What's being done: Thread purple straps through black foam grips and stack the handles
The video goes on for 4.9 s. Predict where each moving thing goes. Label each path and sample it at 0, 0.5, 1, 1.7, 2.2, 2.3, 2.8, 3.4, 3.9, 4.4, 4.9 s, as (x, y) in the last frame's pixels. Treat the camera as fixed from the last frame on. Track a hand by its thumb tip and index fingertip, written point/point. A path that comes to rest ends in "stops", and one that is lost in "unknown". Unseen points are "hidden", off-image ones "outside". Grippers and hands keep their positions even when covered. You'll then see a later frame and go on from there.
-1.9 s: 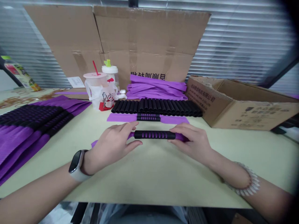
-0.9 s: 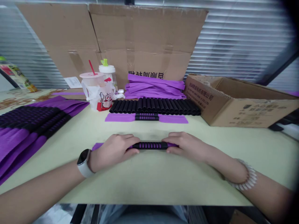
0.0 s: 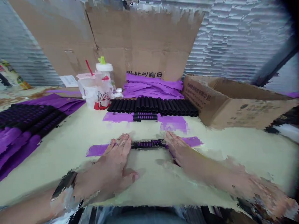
purple strap with black foam grip: (148, 144) (148, 144) (151, 145) (156, 136) (159, 131) (157, 131) (150, 127) (146, 128) (146, 128) (146, 125) (146, 117)
left hand: (134, 172)/(132, 140) (114, 165)/(120, 142) (128, 149)/(128, 147) (115, 139)/(108, 141) (111, 127)/(104, 128) (110, 126)/(103, 126) (103, 126)/(99, 126) (135, 131)/(138, 125) (134, 131)/(137, 126) (115, 128)/(109, 128) (107, 116)/(100, 118)
right hand: (163, 164)/(162, 138) (180, 161)/(179, 138) (165, 149)/(161, 143) (169, 140)/(167, 138) (171, 138)/(168, 134) (171, 138)/(168, 133) (186, 128)/(193, 130) (184, 128)/(188, 131) (184, 129)/(188, 132) (184, 124)/(188, 126) (186, 120)/(188, 120)

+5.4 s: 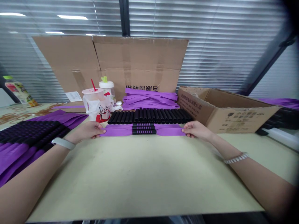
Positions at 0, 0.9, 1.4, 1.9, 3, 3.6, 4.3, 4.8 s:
left hand: (108, 132)/(102, 133) (108, 132)/(103, 131) (102, 121)/(103, 119) (129, 147)/(127, 130) (135, 135)/(135, 129) (136, 134)/(137, 131) (135, 134)/(135, 131) (135, 134)/(135, 127)
right hand: (179, 132)/(185, 132) (178, 131)/(185, 133) (181, 129)/(182, 128) (173, 136)/(170, 137) (157, 131)/(155, 131) stops

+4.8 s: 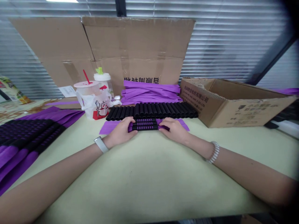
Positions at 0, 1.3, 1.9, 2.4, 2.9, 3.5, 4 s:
left hand: (136, 131)/(136, 123) (132, 130)/(133, 118) (139, 137)/(130, 123) stops
right hand: (160, 128)/(158, 127) (158, 128)/(155, 122) (159, 129)/(156, 124) stops

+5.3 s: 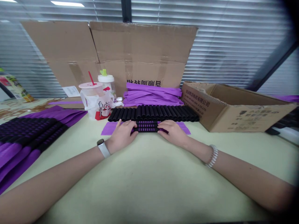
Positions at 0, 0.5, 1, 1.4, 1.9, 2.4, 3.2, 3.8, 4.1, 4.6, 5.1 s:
left hand: (136, 131)/(137, 128) (135, 131)/(131, 119) (138, 136)/(130, 122) (140, 136)/(131, 122) (140, 137)/(132, 123) (140, 137)/(132, 123) (138, 132)/(137, 121) (138, 131)/(139, 127) (138, 131)/(140, 128) (136, 129)/(140, 121) (137, 129)/(139, 120)
right hand: (159, 131)/(156, 129) (167, 130)/(162, 126) (157, 132)/(155, 128) (156, 132)/(154, 130) (156, 132)/(154, 129) (157, 132)/(154, 129) (165, 131)/(162, 122) (158, 131)/(155, 128) (158, 131)/(154, 128) (155, 101)/(154, 100) unknown

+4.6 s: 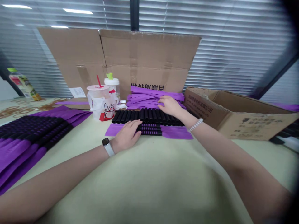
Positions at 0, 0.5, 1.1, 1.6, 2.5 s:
plain purple strap: hidden hidden (166, 109) (157, 120) (162, 107)
left hand: (139, 132)/(143, 124) (141, 132)/(143, 122) (155, 112)/(147, 119) (155, 122)/(145, 128) (136, 108)/(126, 109)

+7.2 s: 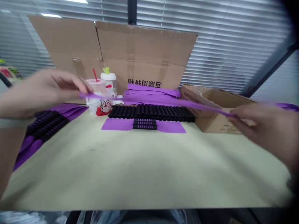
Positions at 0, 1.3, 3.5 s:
plain purple strap: (158, 103) (160, 162) (213, 150)
left hand: (92, 107)/(92, 109) (165, 163)/(153, 168) unknown
right hand: (216, 138)/(205, 131) (153, 148)/(165, 158) (219, 75)/(218, 74)

